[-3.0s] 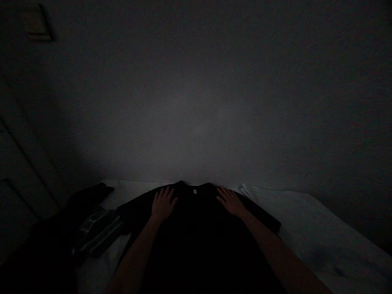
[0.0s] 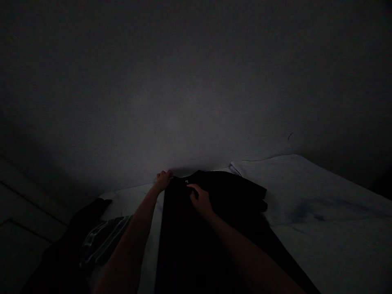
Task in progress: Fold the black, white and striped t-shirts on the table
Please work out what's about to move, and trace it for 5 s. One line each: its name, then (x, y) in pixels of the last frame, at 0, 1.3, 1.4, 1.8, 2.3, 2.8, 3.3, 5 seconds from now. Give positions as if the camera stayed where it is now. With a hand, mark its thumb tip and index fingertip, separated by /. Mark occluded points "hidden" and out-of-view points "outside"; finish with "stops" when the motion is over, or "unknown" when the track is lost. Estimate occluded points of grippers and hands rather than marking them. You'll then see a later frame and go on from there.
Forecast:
black t-shirt with white neck label: (208, 237) (212, 259) (214, 275) outside outside outside outside hidden
left hand: (171, 178)/(172, 176) (180, 196)/(176, 187) (178, 197)/(173, 190) (177, 286)/(178, 254) outside unknown
right hand: (192, 193)/(185, 186) (191, 200)/(188, 195) (191, 201)/(188, 195) outside/(175, 278) outside outside outside unknown

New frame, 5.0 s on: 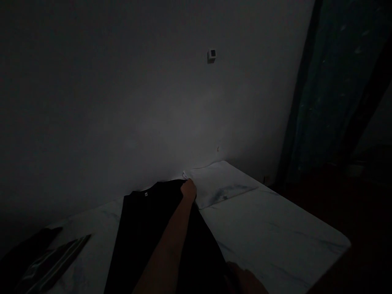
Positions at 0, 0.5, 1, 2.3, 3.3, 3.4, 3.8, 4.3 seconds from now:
black t-shirt with white neck label: hidden (156, 264) (150, 261) (158, 239) (158, 240) (158, 240) (162, 250) (155, 282)

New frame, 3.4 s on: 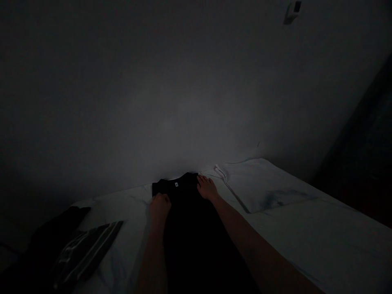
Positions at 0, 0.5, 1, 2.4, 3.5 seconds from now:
black t-shirt with white neck label: (193, 237) (197, 249) (194, 285) outside outside
left hand: (165, 200)/(169, 202) (165, 199)/(169, 199) (173, 206)/(177, 196) outside (142, 271)/(146, 254)
right hand: (197, 184)/(197, 176) (199, 219)/(192, 204) outside/(233, 293) outside (222, 226)/(220, 224)

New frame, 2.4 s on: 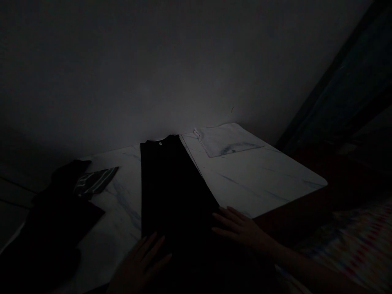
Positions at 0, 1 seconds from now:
left hand: (151, 265)/(169, 257) (132, 181)/(135, 177)
right hand: (232, 226)/(212, 227) (184, 159)/(185, 160)

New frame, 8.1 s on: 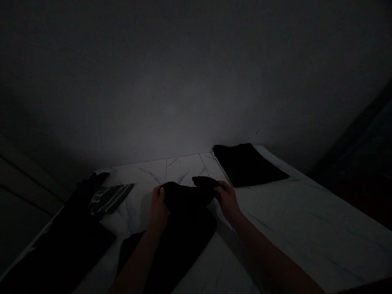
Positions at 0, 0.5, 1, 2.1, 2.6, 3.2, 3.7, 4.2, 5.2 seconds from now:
plain black t-shirt: (175, 229) (181, 217) (179, 223) (146, 145) (130, 134) (174, 207) (181, 198) (180, 194) (184, 223)
left hand: (163, 187)/(165, 188) (145, 185)/(144, 185) (150, 198)/(156, 190) outside/(12, 33) (6, 109)/(23, 117) (87, 147)/(92, 152) (145, 170)/(146, 170) (151, 166)/(151, 162) (123, 279)/(121, 267)
right hand: (214, 187)/(214, 186) (240, 175)/(237, 176) (224, 189)/(223, 188) (242, 58)/(241, 60) (261, 85)/(255, 94) (236, 127)/(234, 132) (204, 157)/(204, 159) (196, 159)/(194, 156) (252, 249)/(248, 235)

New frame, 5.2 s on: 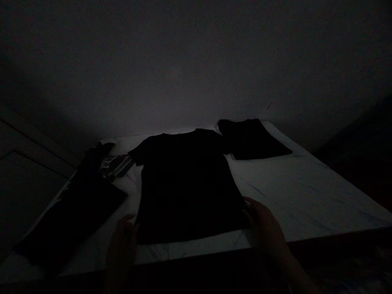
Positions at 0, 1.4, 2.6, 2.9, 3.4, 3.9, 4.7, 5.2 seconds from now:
plain black t-shirt: (187, 186) (176, 169) (176, 169) (186, 171) (188, 171) (191, 174) (189, 173) (186, 177)
left hand: (135, 224)/(133, 217) (167, 161)/(163, 153) (163, 160)/(160, 152) (163, 160)/(160, 152) (163, 160)/(160, 152) (163, 160)/(160, 152) (165, 160)/(161, 154) (152, 174)/(147, 165)
right hand: (245, 209)/(242, 199) (189, 158)/(192, 148) (200, 141)/(201, 137) (217, 135)/(220, 133) (215, 136)/(216, 134) (219, 134)/(220, 129) (147, 151)/(142, 147) (134, 149)/(135, 146)

